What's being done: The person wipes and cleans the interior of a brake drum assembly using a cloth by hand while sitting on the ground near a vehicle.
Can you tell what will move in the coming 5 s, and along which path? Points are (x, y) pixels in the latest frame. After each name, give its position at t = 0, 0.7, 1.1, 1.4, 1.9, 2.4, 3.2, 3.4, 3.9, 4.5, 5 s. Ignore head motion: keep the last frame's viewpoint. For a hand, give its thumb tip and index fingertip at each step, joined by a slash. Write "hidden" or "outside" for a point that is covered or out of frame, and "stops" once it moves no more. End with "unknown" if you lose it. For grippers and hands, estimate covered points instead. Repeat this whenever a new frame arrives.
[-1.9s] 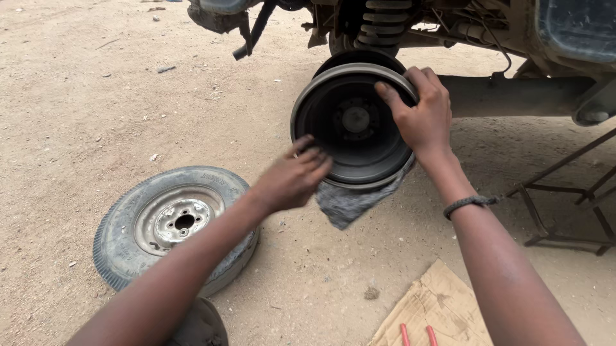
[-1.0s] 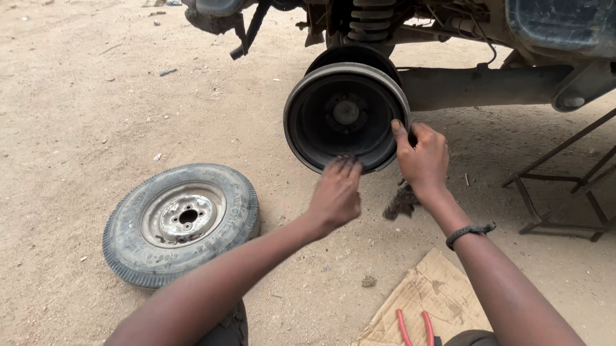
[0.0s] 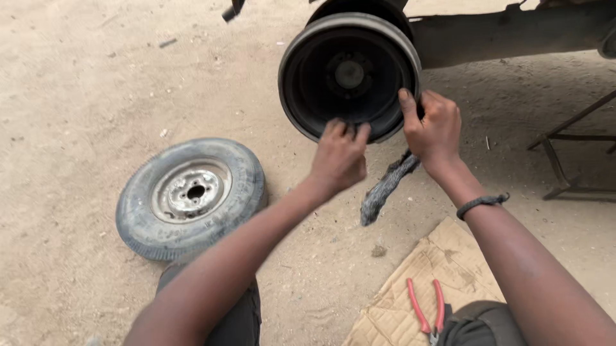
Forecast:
grey patterned rag: (387, 186) (387, 171) (399, 184) (395, 185) (386, 193) (400, 174) (402, 184) (408, 173) (400, 179) (405, 172) (412, 183)
dark sandpaper piece: (350, 126) (349, 121) (348, 118) (347, 115) (341, 112) (352, 118) (366, 127) hidden hidden hidden hidden
black metal brake drum: (349, 79) (354, 77) (340, 71) (348, 74) (348, 73) (353, 76) (354, 79) (358, 80) (363, 78) (358, 76) (367, 79)
left hand: (352, 155)/(360, 130) (339, 151)/(327, 127) (331, 138)/(312, 126) (368, 156)/(341, 146) (373, 147)/(354, 109) (322, 134)/(318, 135) (350, 142)/(363, 134) (323, 133)/(321, 136) (315, 139)/(332, 121) (312, 133)/(321, 131) (319, 136)/(332, 133)
right hand: (401, 91)/(416, 116) (405, 93)/(416, 120) (395, 90)/(411, 119) (401, 86)/(410, 117) (398, 96)/(407, 128) (413, 68)/(425, 84) (412, 74)/(417, 83) (414, 79)/(422, 91) (417, 77)/(421, 90) (412, 77)/(415, 82) (421, 79)/(420, 85)

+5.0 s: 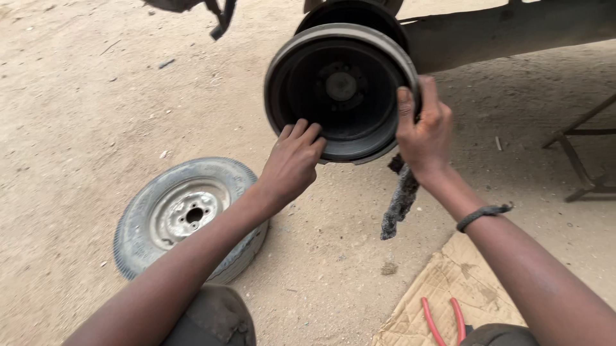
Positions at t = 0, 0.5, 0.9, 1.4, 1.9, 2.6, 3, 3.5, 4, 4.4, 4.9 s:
grey patterned rag: (399, 199) (398, 190) (405, 201) (399, 194) (389, 195) (381, 195) (330, 232) (343, 220) (340, 214) (403, 223) (500, 258)
dark sandpaper piece: hidden hidden (330, 146) (340, 149) (346, 143) (298, 150) (289, 147) (291, 156) (298, 155) (376, 181) (479, 230)
black metal brake drum: (342, 93) (335, 91) (336, 93) (340, 93) (333, 90) (317, 97) stops
left hand: (302, 152)/(315, 148) (323, 158)/(318, 149) (307, 153)/(328, 147) (328, 150)/(333, 144) (342, 140)/(346, 137) (309, 132)/(309, 121) (312, 126)/(316, 117) (313, 126)/(321, 121) (309, 145)/(325, 130) (384, 164)/(378, 165) (472, 256)/(467, 252)
right hand: (400, 89)/(401, 94) (390, 91)/(393, 94) (390, 93)/(394, 95) (395, 91)/(397, 91) (393, 88)/(396, 92) (390, 83)/(428, 67) (309, 157)/(327, 132) (329, 163)/(329, 151) (337, 146)/(338, 134) (392, 179)/(404, 175) (479, 238)/(494, 226)

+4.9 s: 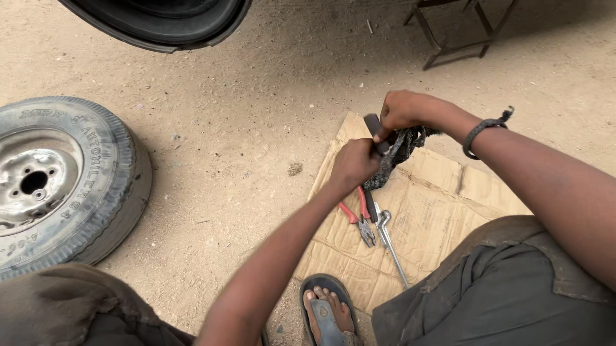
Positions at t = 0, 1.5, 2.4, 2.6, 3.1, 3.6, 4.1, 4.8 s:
grey patterned rag: (397, 154) (379, 198) stops
dark sandpaper piece: (376, 132) (381, 210) stops
dark sandpaper strip: (371, 206) (249, 116) (219, 39) (159, 55) (195, 53) (209, 50) (219, 45) (181, 60)
black metal brake drum: (159, 12) (159, 12) outside outside outside outside outside outside
left hand: (375, 160)/(372, 158) (262, 116)/(244, 96) (235, 87)/(228, 47) (196, 85)/(194, 59) (225, 98)/(218, 50) (253, 101)/(231, 50) (266, 98)/(236, 42) (210, 104)/(204, 61)
right hand: (379, 142)/(389, 128) (248, 102)/(249, 100) outside outside outside outside outside (262, 10)/(265, 7)

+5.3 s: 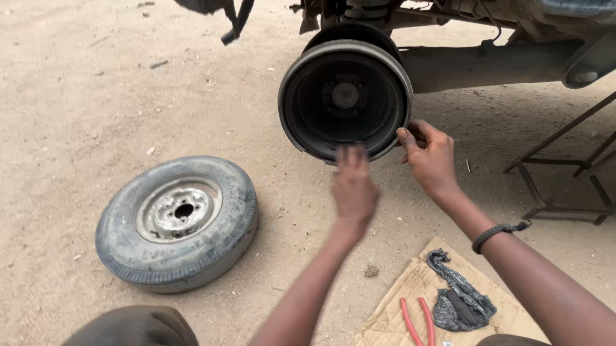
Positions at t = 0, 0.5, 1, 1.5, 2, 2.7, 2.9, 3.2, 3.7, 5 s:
dark sandpaper strip: (352, 148) (362, 148) (365, 143) (355, 143) (347, 146) (329, 145) (358, 150) (334, 152) (338, 151) (331, 133)
left hand: (356, 175)/(362, 144) (369, 174)/(373, 146) (369, 178)/(362, 143) (346, 178)/(358, 143) (338, 178)/(355, 144) (323, 168)/(333, 145) (356, 185)/(364, 153) (331, 180)/(339, 149) (332, 192)/(341, 148) (326, 163)/(340, 143)
right hand: (401, 129)/(401, 127) (401, 138)/(396, 134) (397, 145)/(392, 143) (395, 142)/(390, 141) (387, 153)/(385, 157) (387, 146)/(411, 134) (395, 149)/(401, 149) (399, 120)/(405, 122) (396, 122)/(400, 126) (401, 113)/(411, 114)

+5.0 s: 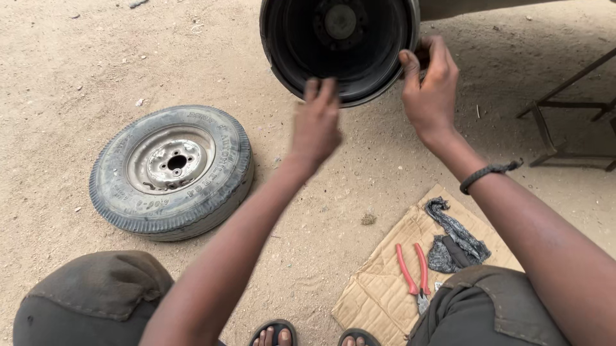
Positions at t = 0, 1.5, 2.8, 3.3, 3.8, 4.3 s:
dark sandpaper strip: (322, 83) (347, 97) (332, 105) (325, 100) (335, 99) (342, 98)
black metal brake drum: (340, 34) (332, 44) (341, 44) (334, 51) (336, 48) (339, 46)
left hand: (318, 117)/(332, 94) (343, 138)/(351, 94) (360, 130)/(333, 97) (365, 124)/(338, 97) (377, 118)/(344, 96) (364, 132)/(352, 95)
right hand: (399, 54)/(409, 56) (394, 64)/(404, 62) (399, 73)/(409, 72) (393, 72)/(401, 71) (398, 70)/(403, 69) (399, 72)/(407, 72)

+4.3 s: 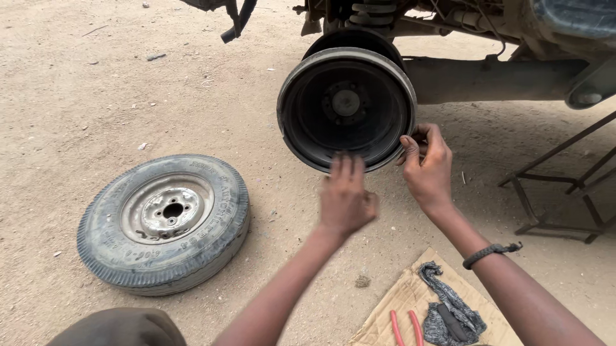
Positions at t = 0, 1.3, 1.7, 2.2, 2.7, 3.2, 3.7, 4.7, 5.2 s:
dark sandpaper strip: (346, 156) (343, 153) (354, 145) (363, 144) (369, 135) (370, 128) (357, 140) (339, 143) (351, 147)
left hand: (367, 189)/(356, 154) (329, 172)/(353, 146) (347, 181)/(362, 146) (350, 186)/(358, 141) (353, 163)/(360, 149) (354, 151)/(359, 152) (337, 163)/(354, 148) (320, 155)/(329, 157) (323, 153)/(341, 151)
right hand: (402, 138)/(408, 138) (412, 137)/(418, 139) (397, 136)/(403, 138) (396, 131)/(403, 135) (401, 128)/(409, 131) (399, 123)/(407, 127) (389, 138)/(396, 141) (346, 60)/(354, 67) (363, 63)/(364, 77)

